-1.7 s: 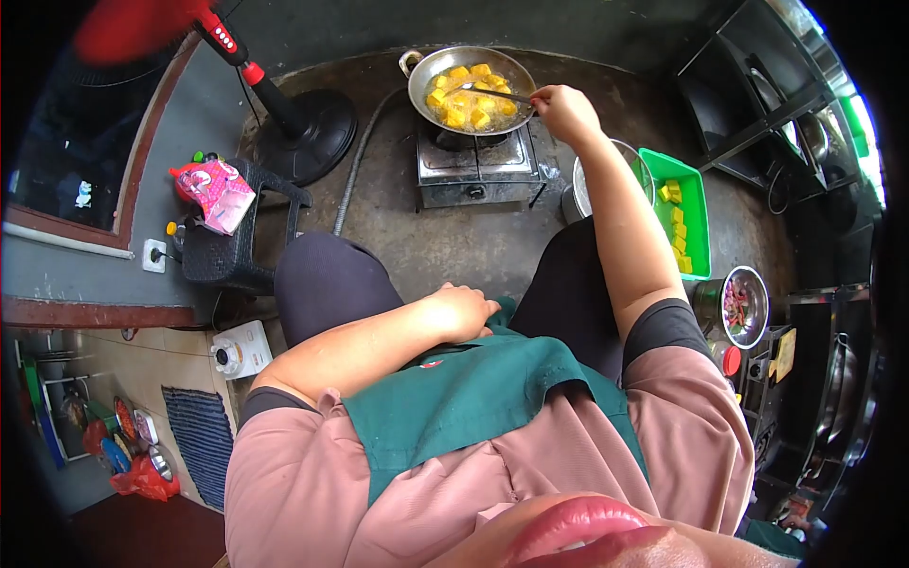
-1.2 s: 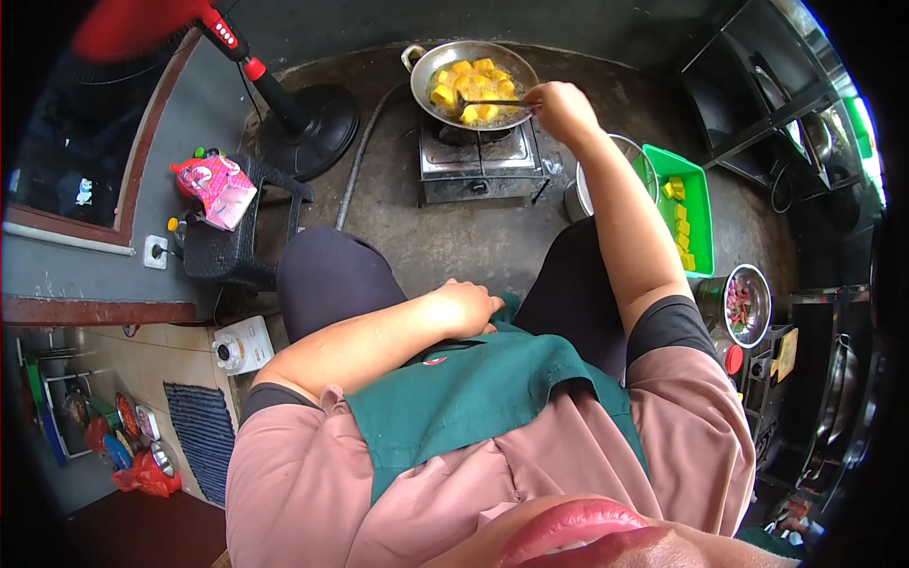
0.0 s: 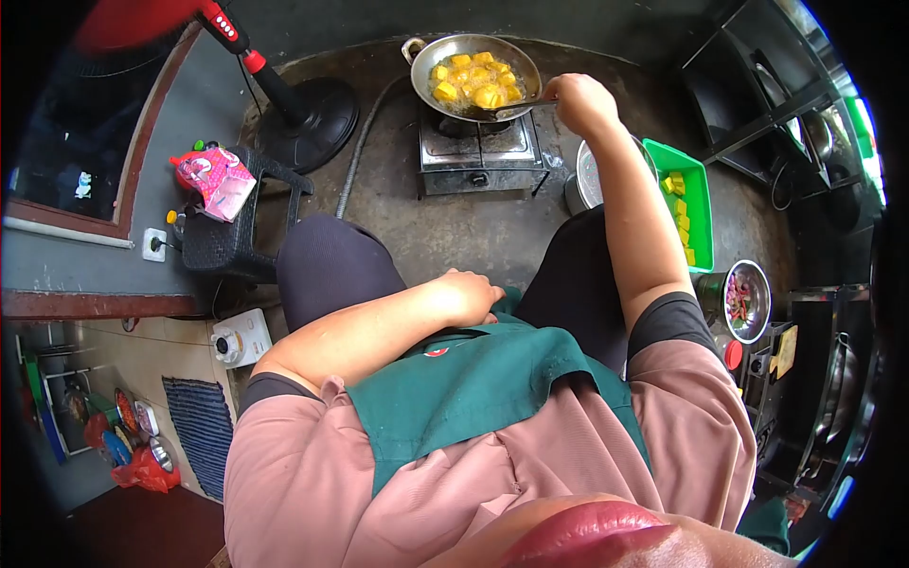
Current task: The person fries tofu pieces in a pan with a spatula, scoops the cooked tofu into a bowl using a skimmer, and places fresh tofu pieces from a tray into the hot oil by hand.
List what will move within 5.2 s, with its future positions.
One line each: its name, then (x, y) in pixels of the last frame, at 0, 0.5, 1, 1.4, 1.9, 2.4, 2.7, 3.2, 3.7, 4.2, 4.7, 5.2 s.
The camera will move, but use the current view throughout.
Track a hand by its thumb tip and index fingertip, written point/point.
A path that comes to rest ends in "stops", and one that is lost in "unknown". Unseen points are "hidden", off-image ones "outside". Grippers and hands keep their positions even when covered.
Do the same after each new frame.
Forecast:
slotted metal spatula: (514, 108) (523, 88) (523, 96) (517, 98) (515, 101) (508, 91) (519, 93) (504, 80) (465, 89) (470, 90) (500, 77) (491, 90)
right hand: (562, 101)/(552, 97) (575, 92)/(570, 87) (568, 94)/(561, 92) (558, 101)/(548, 94) (560, 107)/(553, 103) (556, 93)/(551, 88) (568, 94)/(560, 88) (543, 87)/(538, 83) (505, 97)/(496, 90) (519, 98)/(502, 89) (539, 87)/(533, 79) (530, 95)/(527, 92)

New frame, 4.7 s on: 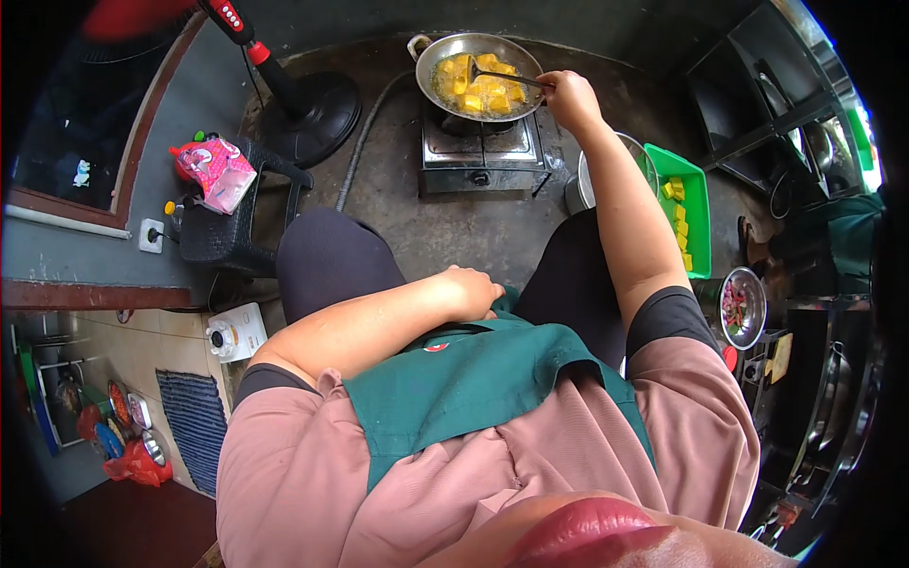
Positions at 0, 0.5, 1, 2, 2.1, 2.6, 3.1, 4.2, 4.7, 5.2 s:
slotted metal spatula: (507, 77) (497, 90) (487, 75) (488, 63) (499, 62) (495, 64) (483, 76) (495, 61) stops
right hand: (545, 89)/(540, 80) (536, 96)/(533, 93) (520, 85)/(517, 82) (523, 80)/(512, 72) (531, 79)/(521, 69) (527, 80)/(519, 71) (515, 90)/(509, 84) (528, 81)/(523, 74) stops

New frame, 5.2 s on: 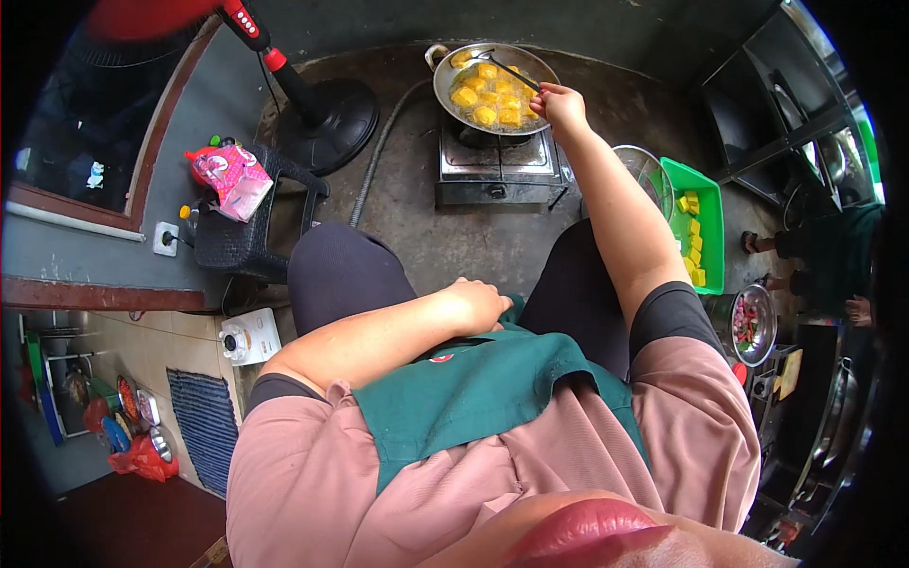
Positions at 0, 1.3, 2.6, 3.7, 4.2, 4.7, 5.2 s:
slotted metal spatula: (513, 72) (510, 77) (509, 86) (511, 78) (517, 74) (512, 85) (509, 93)
right hand: (543, 93)/(537, 85) (535, 89)/(532, 89) (542, 101)/(550, 108) (556, 93)/(560, 100) (557, 90)/(562, 96) (548, 96)/(556, 106) (548, 100)/(541, 114)

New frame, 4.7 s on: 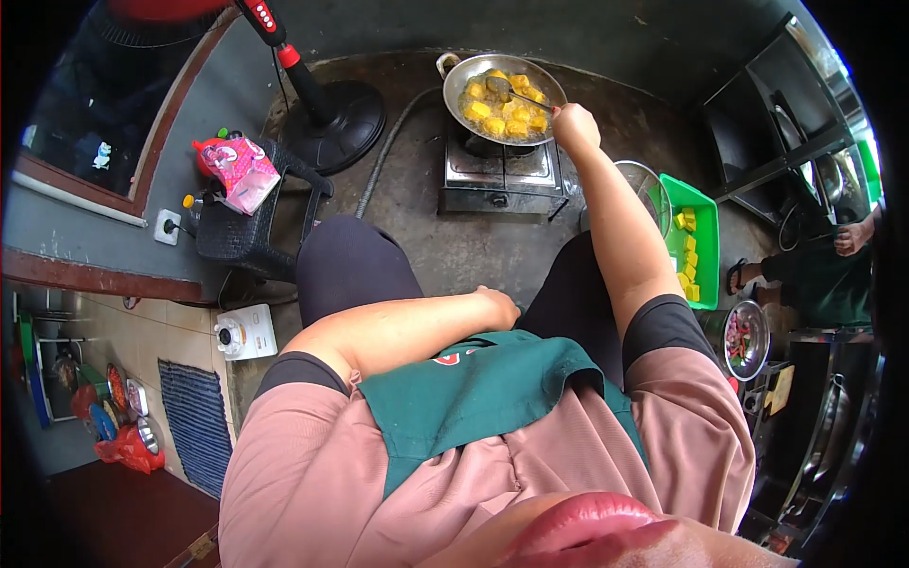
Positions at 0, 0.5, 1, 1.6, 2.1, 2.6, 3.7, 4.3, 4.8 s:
slotted metal spatula: (521, 97) (517, 104) (511, 95) (507, 89) (513, 97) (513, 100) (531, 103) (549, 128) (530, 120)
right hand: (555, 109)/(562, 119) (554, 113)/(547, 126) (560, 106)/(555, 120) (555, 101)/(557, 104) (556, 105)/(555, 104) (556, 108)/(556, 110) (583, 108)/(581, 105) (599, 126)/(593, 124) (565, 120)/(566, 123)

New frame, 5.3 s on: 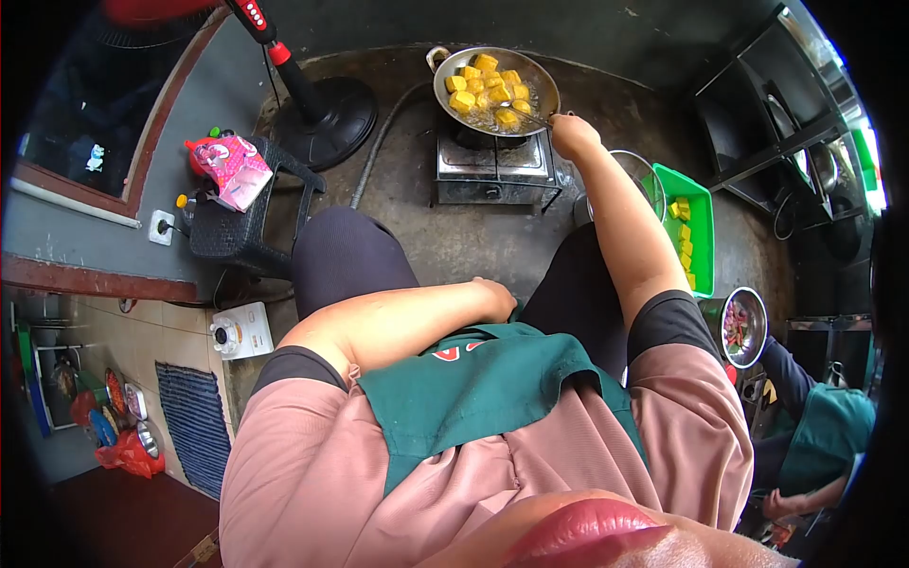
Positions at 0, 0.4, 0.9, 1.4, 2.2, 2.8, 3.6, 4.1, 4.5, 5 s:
slotted metal spatula: (525, 114) (530, 119) (530, 87) (528, 99) (524, 111) (525, 105) (544, 102) (551, 121) (526, 116) (542, 96)
right hand: (561, 132)/(556, 133) (577, 131)/(569, 130) (581, 113)/(576, 108) (578, 118)/(571, 111) (577, 128)/(568, 125) (590, 124)/(577, 121) (604, 120)/(594, 114) (605, 125)/(595, 119) (576, 121)/(568, 119) (605, 115)/(595, 109)

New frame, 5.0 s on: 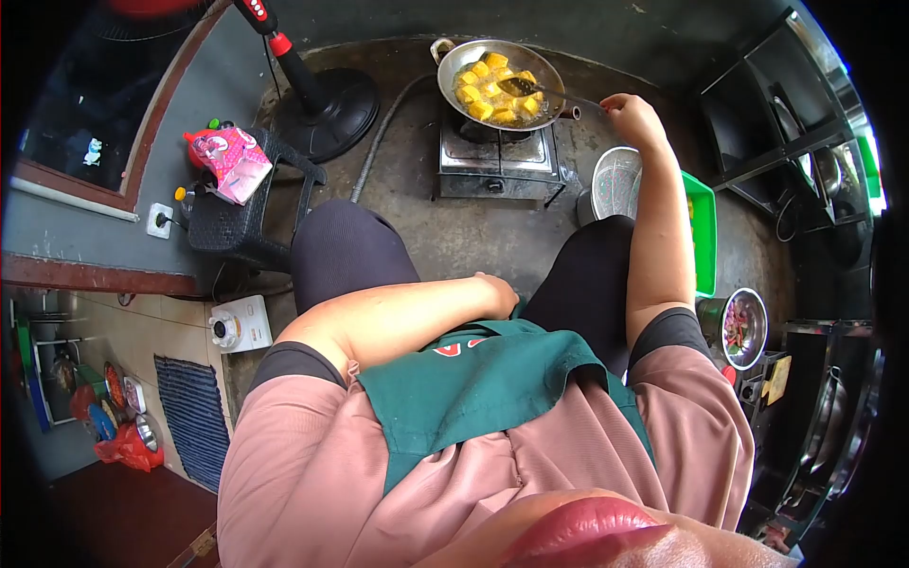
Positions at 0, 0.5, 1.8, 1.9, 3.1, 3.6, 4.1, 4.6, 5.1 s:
slotted metal spatula: (548, 91) (553, 85) (562, 147) (562, 147) (562, 147) (562, 147) (562, 147) (522, 111) (546, 114)
long-handled mesh skimmer: (618, 186) (618, 186) (618, 186) (618, 186) (643, 256) (718, 258) (573, 115) (398, 72) (430, 68)
left hand: (505, 322)/(508, 307) (508, 324)/(513, 305) outside unknown
right hand: (612, 111)/(602, 105) (604, 105)/(599, 101) (574, 227)/(560, 197) (560, 260)/(546, 234) (602, 316)/(604, 316) (672, 276)/(667, 288) (516, 140)/(510, 144) (525, 159)/(540, 166) (583, 111)/(584, 111)

